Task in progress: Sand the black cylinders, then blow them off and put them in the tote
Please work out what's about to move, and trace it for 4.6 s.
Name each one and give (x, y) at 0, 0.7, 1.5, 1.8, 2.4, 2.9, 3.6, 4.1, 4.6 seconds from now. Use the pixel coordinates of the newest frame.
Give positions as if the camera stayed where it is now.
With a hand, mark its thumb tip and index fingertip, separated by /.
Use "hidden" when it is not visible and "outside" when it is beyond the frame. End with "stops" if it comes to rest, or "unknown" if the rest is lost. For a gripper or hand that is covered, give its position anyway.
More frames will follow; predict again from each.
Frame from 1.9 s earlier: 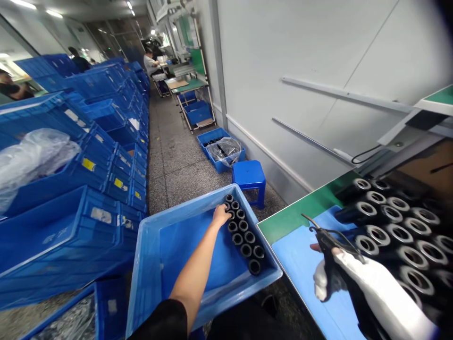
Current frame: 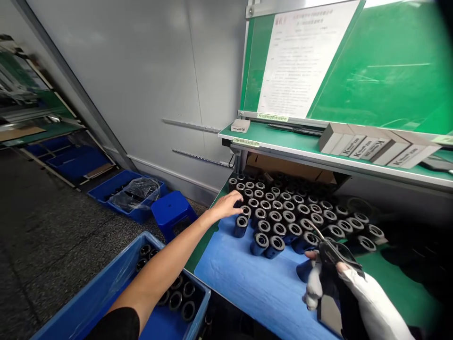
black air blow gun: (334, 260) (250, 239) (158, 192) (153, 191) (147, 208) (143, 212) (161, 192) (164, 198) (161, 217)
pair of black cylinders: (239, 204) (214, 210) (147, 193) (143, 192) (145, 197) (141, 201) (149, 200) (146, 201) (139, 195)
left hand: (243, 212)/(244, 203) (207, 214)/(214, 209) (140, 205)/(149, 197) (137, 202)/(145, 198) (139, 207)/(145, 202) (137, 210)/(142, 205) (142, 212)/(144, 213) (136, 211)/(141, 211) (132, 206)/(139, 203)
right hand: (338, 260)/(306, 260) (245, 243)/(244, 258) (149, 190)/(157, 208) (145, 195)/(152, 216) (140, 207)/(144, 225) (137, 211)/(142, 225) (147, 203)/(162, 195) (150, 197)/(156, 207) (150, 214)/(154, 229)

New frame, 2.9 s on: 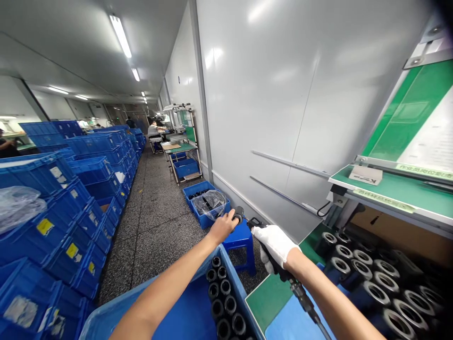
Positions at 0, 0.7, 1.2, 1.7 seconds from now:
black air blow gun: (259, 233) (266, 219) (274, 227) (270, 246)
pair of black cylinders: (237, 216) (252, 221) (250, 221) (242, 212)
left hand: (233, 223)/(236, 220) (246, 229)/(244, 231) (242, 227)/(244, 228) (236, 219)/(240, 218)
right hand: (254, 229)/(257, 245) (253, 223)/(264, 221) (263, 221)/(264, 232) (262, 237)/(259, 253)

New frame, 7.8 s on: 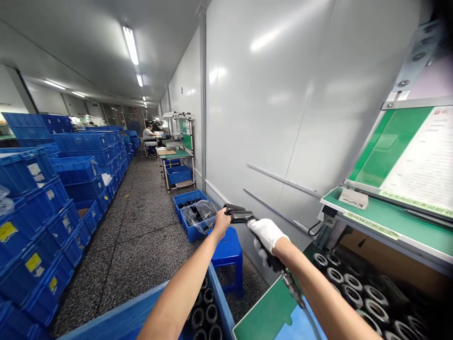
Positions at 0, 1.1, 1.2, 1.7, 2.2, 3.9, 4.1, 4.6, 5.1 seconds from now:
black air blow gun: (256, 229) (282, 247) (276, 266) (290, 251) outside hidden hidden hidden hidden
pair of black cylinders: (237, 214) (233, 220) (235, 223) (238, 234) (192, 263) hidden hidden hidden hidden
pair of black cylinders: outside outside outside outside outside outside outside outside (256, 253)
left hand: (233, 216)/(236, 209) (230, 224)/(231, 218) (232, 230)/(234, 222) (232, 245)/(238, 249) (184, 272)/(188, 263) (263, 334)/(264, 319) outside outside (249, 261)/(256, 254)
right hand: (251, 219)/(254, 236) (270, 244)/(288, 278) (270, 248)/(290, 284) (277, 246)/(290, 276) (266, 333)/outside unknown

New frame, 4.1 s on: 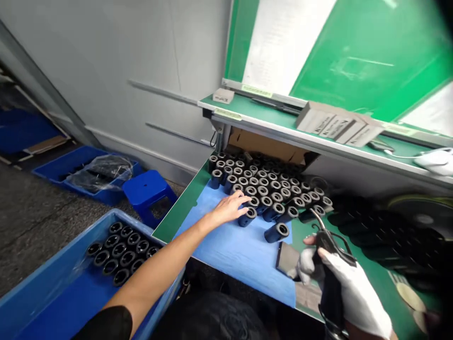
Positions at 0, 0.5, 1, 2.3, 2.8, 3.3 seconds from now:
black air blow gun: (328, 251) (314, 259) hidden (119, 180) (130, 182) (139, 183)
pair of black cylinders: (248, 211) (254, 215) (138, 178) (102, 171) (98, 187) hidden
left hand: (245, 211)/(251, 201) (242, 215)/(247, 213) (134, 188)/(143, 178) (103, 178)/(102, 174) (105, 192)/(113, 186) unknown
right hand: (318, 252)/(307, 244) (311, 265)/(302, 267) unknown

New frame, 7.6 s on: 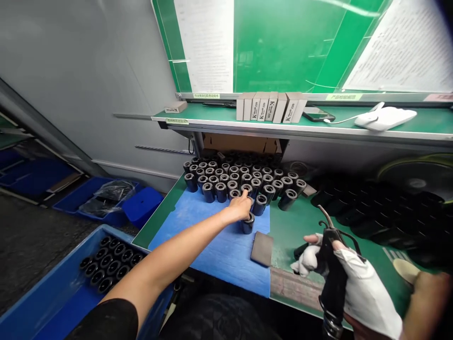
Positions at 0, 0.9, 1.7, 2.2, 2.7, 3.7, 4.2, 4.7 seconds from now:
black air blow gun: (333, 250) (98, 218) (16, 163) (11, 197) outside (3, 239) (71, 235) (118, 232)
pair of black cylinders: (247, 200) (76, 211) (40, 187) (45, 181) (37, 195) (44, 225) outside (99, 331)
left hand: (246, 217)/(247, 210) (71, 222)/(77, 207) (33, 203)/(50, 196) (40, 193)/(41, 182) (42, 198)/(55, 193) (30, 242)/(34, 227) outside outside/(100, 326)
right hand: (331, 242)/(308, 239) (84, 224)/(90, 234) outside/(15, 190) (0, 191)/(16, 206) (6, 211)/(4, 228) outside/(12, 250) unknown

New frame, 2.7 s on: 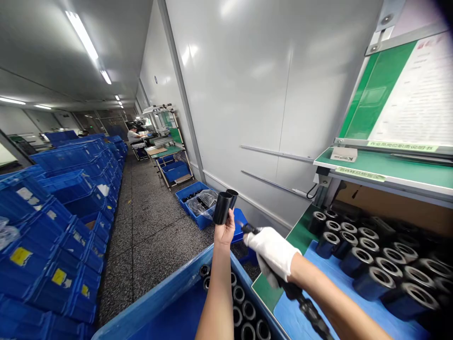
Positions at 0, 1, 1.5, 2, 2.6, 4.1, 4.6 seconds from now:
black air blow gun: (253, 236) (276, 277) (312, 302) (347, 326) outside hidden hidden
pair of black cylinders: (225, 206) (234, 240) (178, 294) outside outside hidden hidden
left hand: (227, 209)/(231, 207) (221, 249)/(229, 237) (173, 304)/(179, 288) outside outside (369, 241)/(346, 228) (379, 260)/(352, 245)
right hand: (250, 231)/(267, 259) (262, 261)/(300, 308) unknown

